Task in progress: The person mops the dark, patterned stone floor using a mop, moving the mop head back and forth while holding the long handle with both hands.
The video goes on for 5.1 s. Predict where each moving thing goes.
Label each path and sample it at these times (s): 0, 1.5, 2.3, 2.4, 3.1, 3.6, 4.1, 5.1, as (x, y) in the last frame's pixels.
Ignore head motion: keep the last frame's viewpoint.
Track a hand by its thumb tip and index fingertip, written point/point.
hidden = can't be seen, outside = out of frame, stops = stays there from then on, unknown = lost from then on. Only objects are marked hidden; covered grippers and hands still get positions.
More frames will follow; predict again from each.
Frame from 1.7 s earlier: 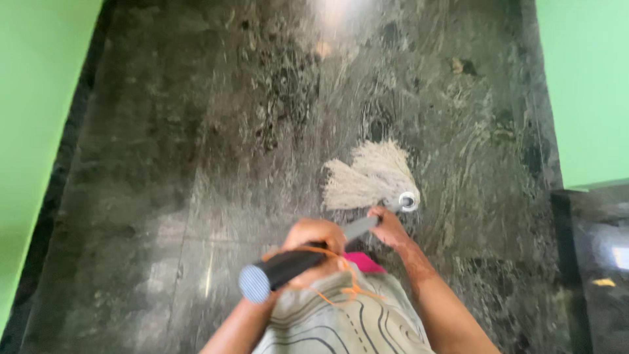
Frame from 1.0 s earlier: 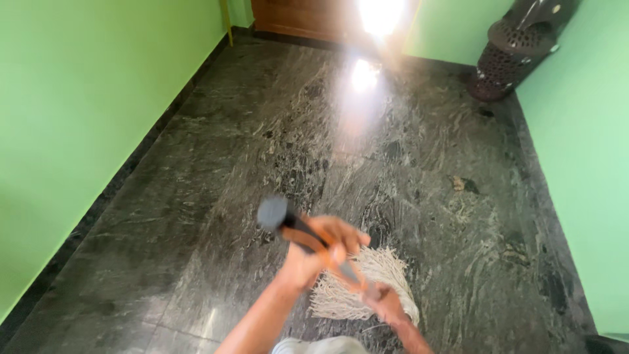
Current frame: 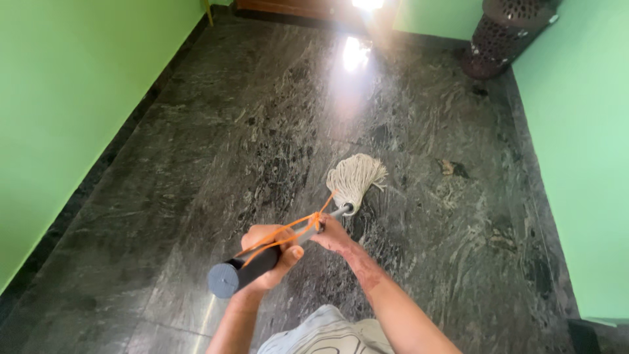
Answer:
white string mop with long grey handle: (316, 226) (263, 262) (333, 264) (342, 259) (394, 254) (363, 281) (361, 291) (436, 275)
left hand: (302, 248)/(282, 251) (171, 252)/(163, 254) (270, 267)/(259, 271) (277, 257)/(268, 263) (356, 248)/(345, 252) (290, 335)/(262, 327) (303, 324)/(280, 307) (414, 281)/(396, 271)
right hand: (308, 236)/(308, 228) (270, 269)/(278, 265) (333, 274)/(340, 269) (340, 271)/(345, 266) (390, 266)/(393, 260) (361, 288)/(365, 280) (356, 299)/(355, 296) (413, 283)/(417, 281)

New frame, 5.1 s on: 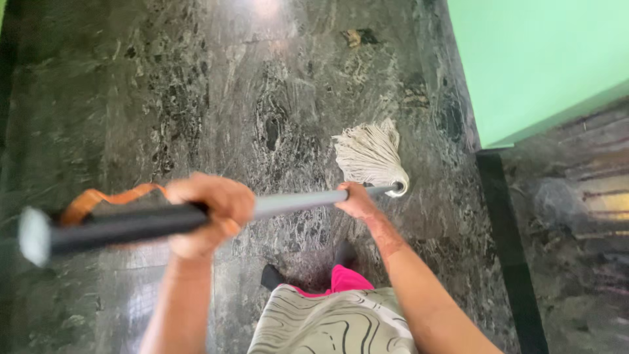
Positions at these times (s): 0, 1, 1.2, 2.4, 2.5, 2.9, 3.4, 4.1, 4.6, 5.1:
white string mop with long grey handle: (332, 197) (437, 246) (444, 243) (356, 224) (350, 227) (313, 246) (252, 252) (199, 210) (163, 208) (95, 229)
left hand: (235, 228)/(221, 220) (440, 207)/(421, 196) (437, 236)/(409, 219) (315, 309)/(294, 298) (301, 308)/(278, 302) (225, 303)/(210, 309) (116, 292)/(106, 302) (36, 209)/(32, 222) (4, 217)/outside outside
right hand: (335, 205)/(339, 202) (430, 252)/(433, 251) (439, 245)/(443, 244) (370, 215)/(370, 214) (363, 217)/(364, 215) (337, 234)/(339, 234) (295, 249)/(298, 245) (250, 218)/(254, 218) (220, 213)/(224, 213) (171, 225)/(175, 228)

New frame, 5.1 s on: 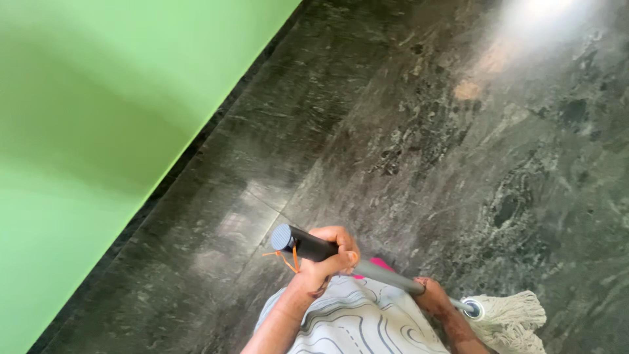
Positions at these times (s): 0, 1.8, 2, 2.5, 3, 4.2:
white string mop with long grey handle: (407, 285) (135, 154) (130, 153) (209, 161) (330, 225) (143, 216)
left hand: (353, 258)/(340, 258) (9, 199)/(15, 210) outside outside (256, 175)/(243, 173) (5, 264)/(16, 274)
right hand: (407, 287)/(408, 292) (172, 179)/(171, 170) (176, 179)/(175, 169) (230, 180)/(232, 172) (332, 238)/(341, 223) (168, 218)/(172, 211)

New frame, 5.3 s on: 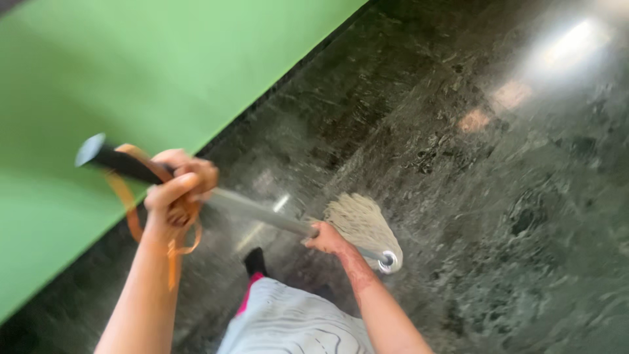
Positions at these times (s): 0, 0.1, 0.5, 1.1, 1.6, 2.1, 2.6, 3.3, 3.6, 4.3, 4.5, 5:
white string mop with long grey handle: (301, 229) (333, 241) (426, 310) (351, 255) (193, 214) (162, 235) (227, 274) (319, 290) (295, 274) outside outside outside
left hand: (196, 180)/(183, 188) (261, 187)/(245, 189) (414, 284)/(408, 273) (304, 235)/(297, 223) outside outside (36, 303)/(29, 302) (247, 317)/(230, 307) (201, 283)/(188, 266) outside outside outside
right hand: (308, 245)/(308, 236) (334, 256)/(334, 248) (407, 314)/(415, 311) (354, 256)/(360, 256) (233, 229)/(232, 224) (212, 236)/(210, 227) (253, 274)/(260, 266) (333, 292)/(340, 286) (310, 279)/(318, 273) (291, 346)/(297, 344) (301, 350)/(306, 348) (352, 352)/(357, 350)

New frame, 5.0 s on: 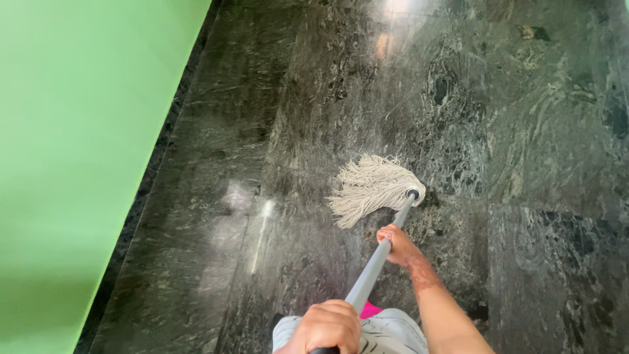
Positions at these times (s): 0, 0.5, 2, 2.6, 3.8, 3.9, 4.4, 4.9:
white string mop with long grey handle: (380, 254) (377, 183) (454, 217) (471, 205) (435, 238) (443, 246) (530, 276) (581, 302)
left hand: (351, 353)/(338, 350) (348, 210)/(328, 207) (453, 248)/(437, 245) (475, 228)/(459, 224) (421, 259)/(407, 251) (436, 271)/(420, 264) (567, 317)/(541, 314) outside
right hand: (382, 248)/(384, 244) (374, 192)/(378, 188) (440, 221)/(445, 217) (455, 210)/(457, 203) (422, 237)/(423, 231) (427, 241)/(429, 240) (496, 267)/(499, 264) (535, 279)/(540, 273)

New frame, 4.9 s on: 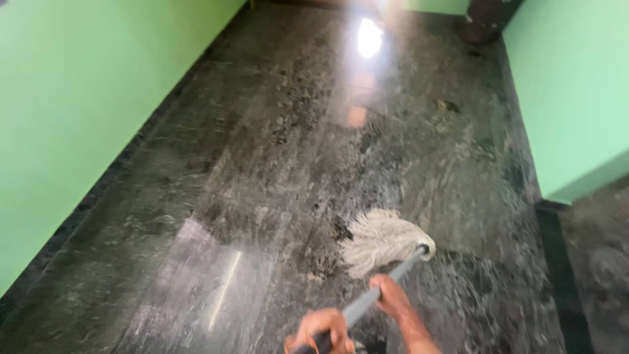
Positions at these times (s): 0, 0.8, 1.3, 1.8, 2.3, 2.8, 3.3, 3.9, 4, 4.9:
white string mop with long grey handle: (370, 297) outside outside (437, 352) (416, 341) outside outside outside outside outside
left hand: (346, 332)/(332, 332) outside outside outside outside outside outside outside outside outside
right hand: (372, 294)/(374, 287) (359, 350)/outside outside (419, 343)/(425, 339) (400, 337)/(404, 328) outside outside outside outside outside

